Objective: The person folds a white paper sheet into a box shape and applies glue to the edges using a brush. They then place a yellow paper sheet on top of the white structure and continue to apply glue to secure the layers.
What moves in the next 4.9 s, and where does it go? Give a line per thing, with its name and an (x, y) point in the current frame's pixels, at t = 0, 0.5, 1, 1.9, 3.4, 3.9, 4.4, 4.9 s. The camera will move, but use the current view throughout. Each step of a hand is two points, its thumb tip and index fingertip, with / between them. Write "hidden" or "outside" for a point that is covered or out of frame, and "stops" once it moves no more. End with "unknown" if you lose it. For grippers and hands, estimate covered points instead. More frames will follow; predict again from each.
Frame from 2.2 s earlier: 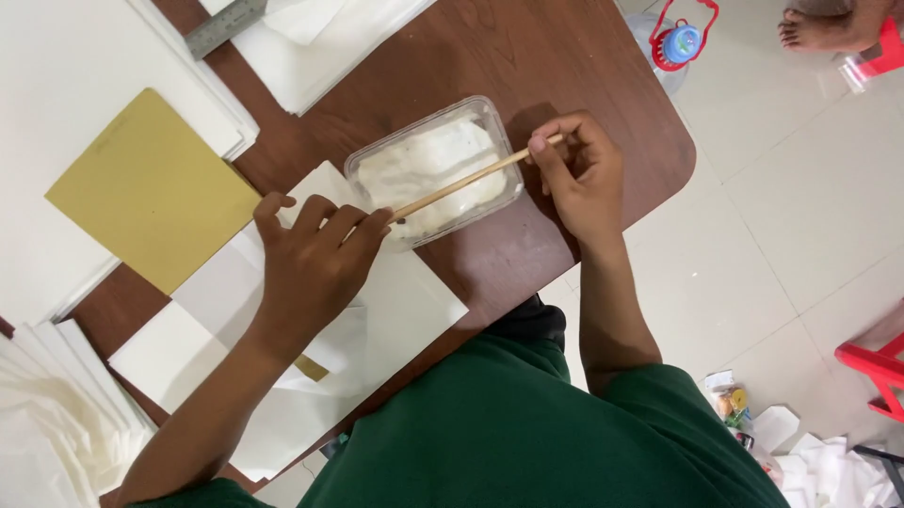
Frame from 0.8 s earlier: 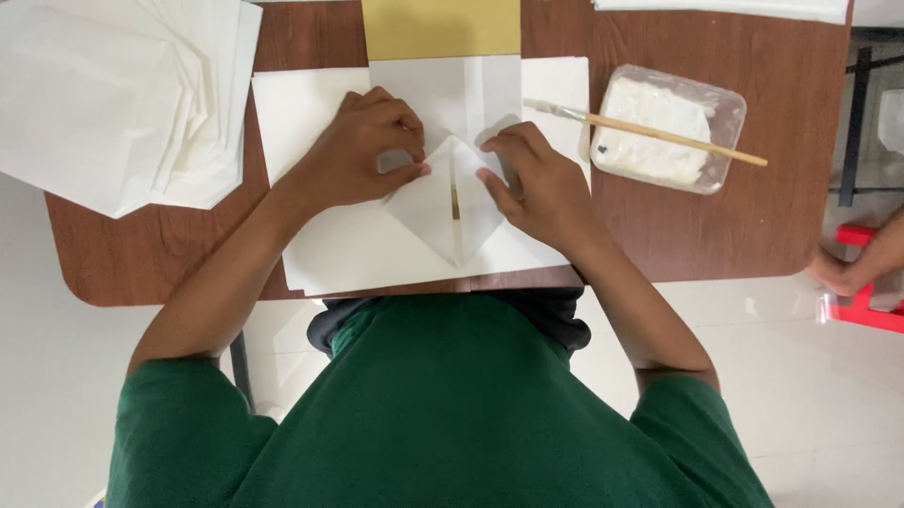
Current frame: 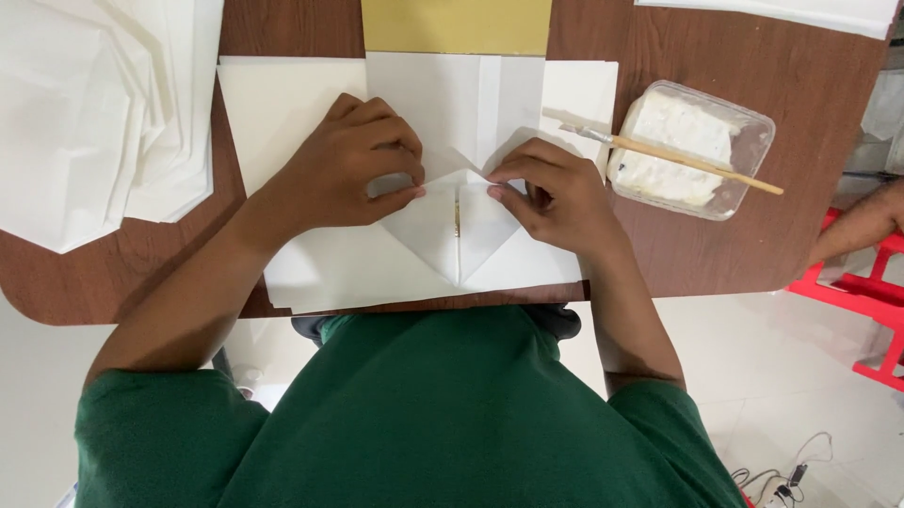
folded white paper bag: (455, 152) (457, 151) (454, 157) (455, 159) (456, 156) (458, 154) (458, 159) (460, 183)
left hand: (426, 188)/(415, 181) (422, 188)/(421, 193) (433, 200)/(428, 196) (451, 189)/(439, 186) (457, 192)/(429, 188) (444, 208)/(441, 202) (443, 205)/(443, 197) (432, 243)/(449, 216)
right hand: (489, 189)/(490, 181) (489, 193)/(485, 193) (464, 196)/(483, 176) (468, 190)/(486, 175) (470, 188)/(476, 186) (463, 211)/(470, 177) (468, 207)/(473, 200) (452, 288)/(462, 269)

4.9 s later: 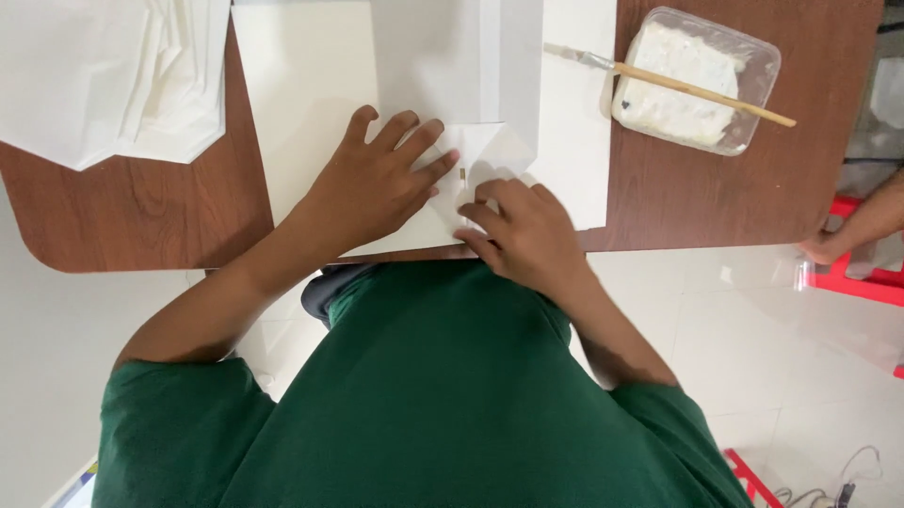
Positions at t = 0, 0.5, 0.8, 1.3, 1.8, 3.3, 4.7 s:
folded white paper bag: (459, 102) (459, 100) (459, 108) (459, 118) (455, 123) (453, 124) (449, 113)
left hand: (435, 182)/(451, 151) (430, 215)/(436, 193) (433, 195)/(446, 199) (432, 198)/(435, 203) (440, 208)/(442, 211) (427, 209)/(419, 209) (438, 181)/(432, 180)
right hand: (455, 227)/(466, 206) (454, 217)/(459, 214) (448, 250)/(474, 209) (480, 212)/(477, 220) (467, 220)/(470, 208) (469, 216)/(473, 218) (463, 173)/(472, 176)

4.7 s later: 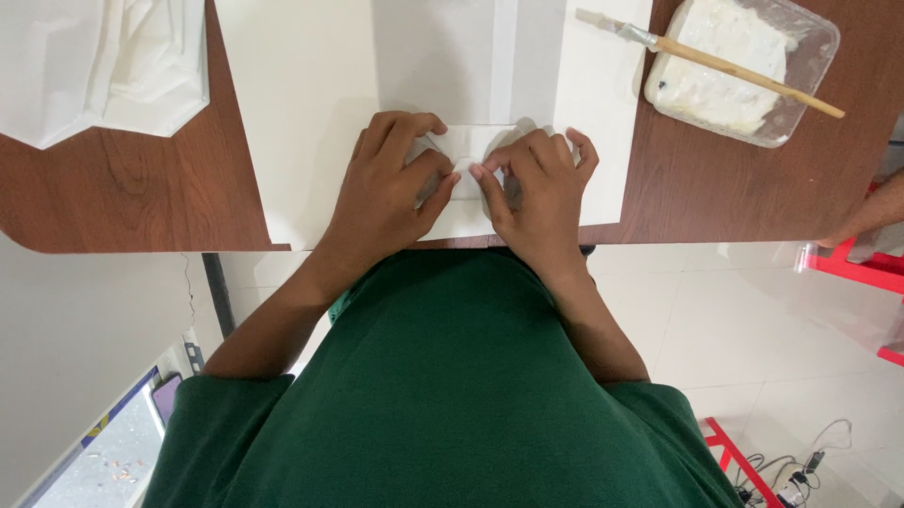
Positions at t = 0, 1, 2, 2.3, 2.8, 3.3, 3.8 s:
wooden glue brush: (718, 65) (718, 65) (718, 65) (718, 65) (788, 82) (893, 171) (813, 213)
left hand: (450, 173)/(444, 172) (439, 196)/(447, 162) (472, 237)/(454, 126) (480, 258)/(464, 127) (511, 197)/(508, 150) (747, 112)/outside (687, 138)/(825, 17)
right hand: (477, 164)/(487, 168) (481, 179)/(492, 160) (459, 248)/(494, 157) (631, 153)/(634, 132) (835, 77)/(822, 73) outside/(903, 136) (885, 124)/(831, 108)

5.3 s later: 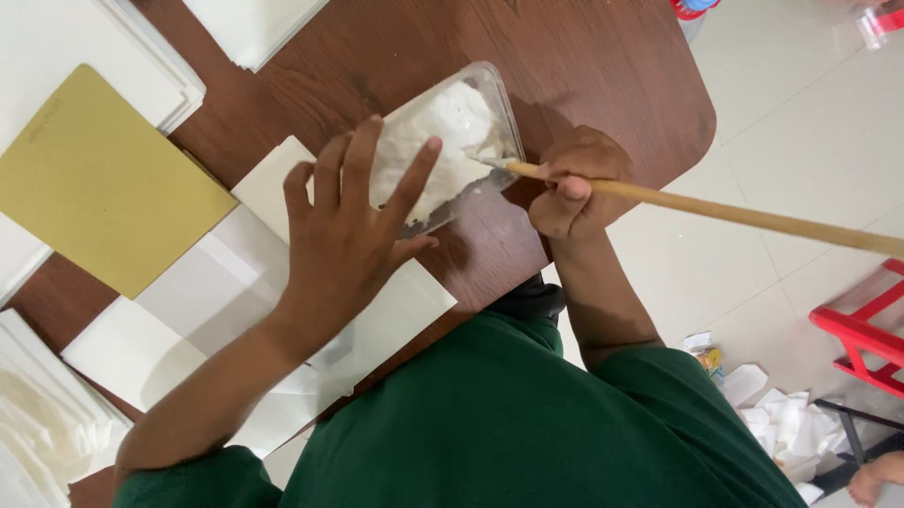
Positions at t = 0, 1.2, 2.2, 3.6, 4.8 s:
wooden glue brush: (678, 203) (443, 432) (419, 445) (461, 423) (439, 419)
folded white paper bag: (226, 303) (262, 323) (261, 326) (258, 330) (252, 335)
left hand: (434, 242)/(431, 139) (263, 401)/(250, 378) (259, 400)/(250, 377) (261, 396)/(249, 374) (264, 394)/(249, 376)
right hand: (577, 182)/(545, 169) (337, 456)/(362, 416) (309, 454)/(342, 416) (362, 433)/(375, 406) (334, 435)/(374, 396)

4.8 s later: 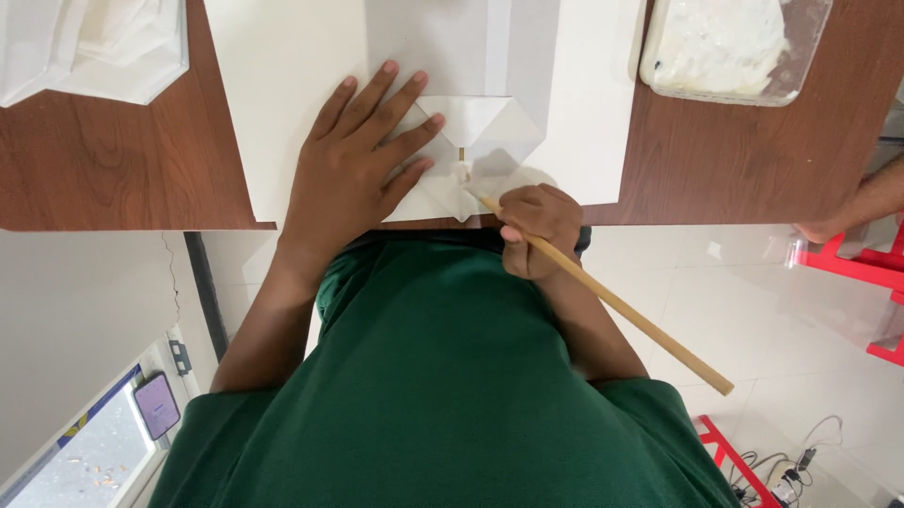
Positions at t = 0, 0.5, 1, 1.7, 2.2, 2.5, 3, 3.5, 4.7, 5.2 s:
wooden glue brush: (590, 282) (607, 266) (575, 264) (661, 265) (687, 206) (668, 145) (690, 59) (705, 50) stops
folded white paper bag: (460, 85) (462, 85) (461, 83) (477, 38) (477, 38) (477, 38) (477, 38) (477, 38) (467, 89) (462, 73)
left hand: (430, 151)/(440, 119) (429, 150)/(438, 120) (411, 137)/(439, 116) (406, 133)/(430, 132) (602, 192)/(628, 188) (649, 107)/(657, 116) (675, 25)/(689, 30) (659, 25)/(683, 8) (421, 197)/(432, 189) (430, 171)/(425, 172)
right hand: (509, 231)/(514, 234) (503, 225)/(500, 230) (482, 221)/(477, 216) (549, 233)/(529, 229) (604, 179)/(616, 175) (769, 150)/(739, 128) (865, 73)/(858, 77) (903, 70)/outside (467, 218)/(480, 220) (491, 178)/(506, 166)

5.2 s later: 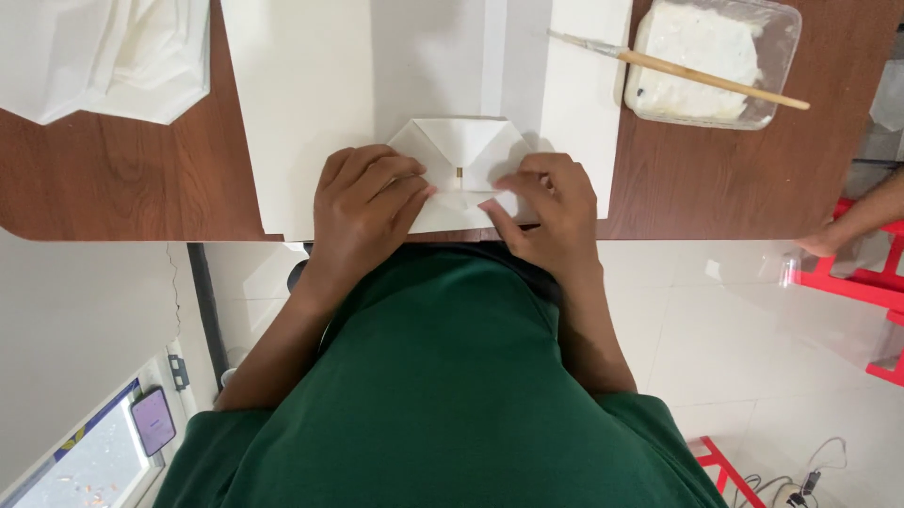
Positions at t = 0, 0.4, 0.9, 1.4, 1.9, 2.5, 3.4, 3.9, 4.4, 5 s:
folded white paper bag: (459, 96) (461, 90) (458, 84) (457, 84) (457, 88) (456, 89) (455, 84) (458, 83) (456, 73) (434, 147)
yellow cardboard sheet: outside outside outside outside outside outside outside outside outside (146, 42)
left hand: (429, 185)/(424, 186) (430, 180)/(427, 182) (433, 169)/(421, 172) (432, 155)/(442, 152) (441, 178)/(454, 144) (440, 171)/(449, 150) (426, 181)/(454, 152) (439, 206)/(449, 179) (430, 200)/(447, 178) (223, 134)/(226, 100)
right hand: (485, 191)/(499, 180) (490, 174)/(497, 177) (477, 160)/(485, 166) (475, 159)/(484, 169) (489, 175)/(509, 166) (482, 186)/(492, 140) (488, 159)/(485, 167) (530, 154)/(550, 138) (508, 177)/(549, 135) (573, 186)/(573, 139)

